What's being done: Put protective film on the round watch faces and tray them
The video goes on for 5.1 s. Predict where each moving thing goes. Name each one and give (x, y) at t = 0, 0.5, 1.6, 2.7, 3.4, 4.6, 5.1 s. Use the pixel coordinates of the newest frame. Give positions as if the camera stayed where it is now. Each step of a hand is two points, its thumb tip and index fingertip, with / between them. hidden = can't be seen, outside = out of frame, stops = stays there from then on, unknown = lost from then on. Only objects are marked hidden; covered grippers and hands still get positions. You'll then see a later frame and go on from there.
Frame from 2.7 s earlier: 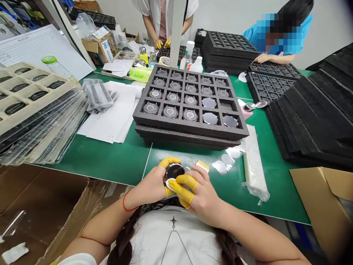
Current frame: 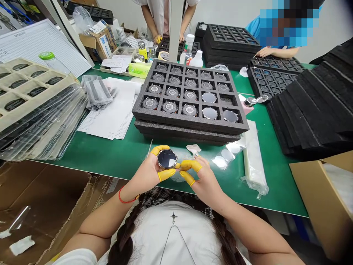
round black watch: (167, 159) (161, 153) (175, 173) stops
left hand: (178, 169)/(169, 150) (173, 161)/(164, 147) (183, 183)/(182, 163) stops
right hand: (183, 171)/(180, 169) (192, 175)/(189, 179) (182, 166)/(183, 172) stops

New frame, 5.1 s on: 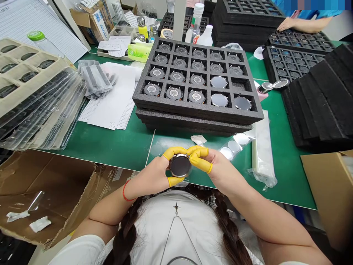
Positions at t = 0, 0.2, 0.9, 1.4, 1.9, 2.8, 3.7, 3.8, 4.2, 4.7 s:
round black watch: (180, 166) (180, 166) (179, 166) (179, 165) (179, 166) (183, 167) (184, 166) (184, 167) (177, 159) (178, 160)
round clear protective film: (180, 166) (180, 166) (180, 166) (179, 165) (179, 166) (184, 167) (184, 167) (184, 167) (177, 159) (178, 160)
left hand: (186, 175)/(186, 156) (186, 176)/(186, 156) (185, 177)/(185, 156) (184, 176)/(185, 155) (184, 177)/(185, 156) (189, 180)/(190, 157) (188, 178)/(189, 156) (188, 178)/(189, 156) (185, 171)/(180, 149) (185, 170)/(180, 148)
right hand: (188, 159)/(191, 165) (187, 159)/(191, 164) (187, 160)/(190, 165) (185, 160)/(190, 165) (186, 160)/(189, 163) (190, 152)/(186, 169) (185, 156)/(179, 161) (183, 158)/(177, 161) (183, 164)/(176, 162) (182, 169)/(175, 165)

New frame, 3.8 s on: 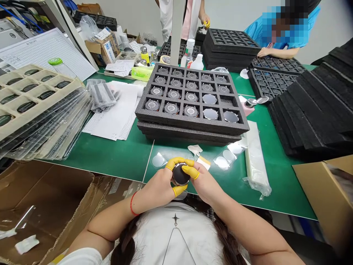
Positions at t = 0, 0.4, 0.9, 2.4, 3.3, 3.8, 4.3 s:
round black watch: (181, 174) (174, 167) (175, 168) (227, 101) stops
round black watch: (223, 90) (223, 90) (223, 90) (227, 86) (177, 169) (176, 170) (152, 158)
round clear protective film: (181, 174) (174, 167) (175, 168) hidden hidden hidden hidden
left hand: (185, 185)/(185, 165) (182, 178)/(177, 158) (182, 178)/(177, 157) unknown
right hand: (179, 166)/(175, 169) (179, 171)/(173, 170) (179, 175)/(172, 173) (222, 87)/(224, 85) (184, 168)/(171, 166) (179, 170)/(167, 163) (192, 154)/(188, 152)

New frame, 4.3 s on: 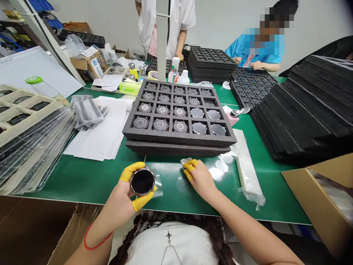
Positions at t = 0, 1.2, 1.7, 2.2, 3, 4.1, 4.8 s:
round black watch: (143, 181) hidden hidden hidden (185, 230) (177, 214) (168, 193)
small white wiping cloth: (186, 161) (235, 107) (208, 139) (174, 199) (192, 230) (186, 216) (170, 231)
right hand: (186, 169)/(181, 166) (234, 112)/(237, 110) (218, 146)/(208, 139) (181, 213)/(175, 205) (201, 227)/(189, 234) (196, 223)/(184, 222) (183, 228)/(167, 234)

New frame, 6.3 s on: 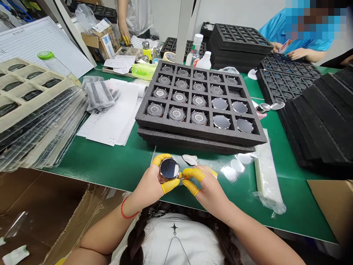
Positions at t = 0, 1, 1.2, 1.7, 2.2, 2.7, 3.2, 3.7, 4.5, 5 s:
round black watch: (169, 169) (170, 167) (178, 178) (181, 183) (182, 186) (182, 188) stops
round clear protective film: hidden (193, 187) (188, 180) (187, 185) (186, 189) (184, 191) (183, 192) stops
left hand: (179, 180)/(171, 159) (180, 177)/(172, 157) (185, 191)/(184, 168) (188, 195)/(188, 170) (189, 198)/(190, 174) (189, 200)/(188, 174) (189, 201)/(188, 175) (188, 202)/(187, 176) stops
right hand: (185, 178)/(182, 176) (205, 182)/(206, 185) (197, 175)/(199, 180) (193, 178)/(192, 182) (191, 180)/(196, 190) (190, 183)/(193, 191) (190, 184)/(195, 191) stops

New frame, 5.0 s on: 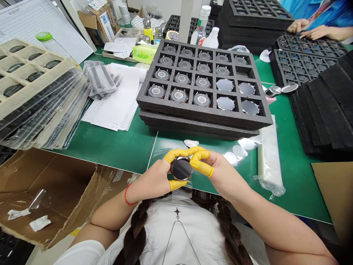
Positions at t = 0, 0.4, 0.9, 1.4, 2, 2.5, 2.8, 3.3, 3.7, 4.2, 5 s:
round black watch: (181, 169) (181, 169) (181, 168) (185, 170) (184, 167) (187, 170) (186, 169) (185, 168) (194, 153) (244, 71) hidden
round black watch: (240, 60) (240, 60) (240, 60) (240, 60) (240, 60) (240, 60) (240, 60) (240, 60) (240, 60) (240, 60) (225, 65)
round clear protective film: (182, 169) (182, 169) (181, 168) (185, 169) (184, 167) (187, 170) (186, 169) (185, 167) (194, 153) (244, 71) hidden
left hand: (186, 181)/(188, 157) (187, 181)/(187, 157) (186, 180)/(187, 159) (190, 181)/(190, 159) (191, 182)/(191, 157) (189, 184)/(193, 166) (190, 185)/(195, 161) (189, 183)/(196, 161) (187, 172)/(181, 142) (176, 164)/(180, 150) (183, 157)/(183, 142)
right hand: (189, 162)/(192, 168) (188, 163)/(193, 169) (192, 161)/(193, 154) (180, 170)/(185, 172) (189, 159)/(181, 165) (178, 175)/(174, 167) (181, 180)/(174, 163) (179, 174)/(175, 164) (196, 147)/(193, 147) (251, 65)/(244, 65) (219, 77)/(221, 69)

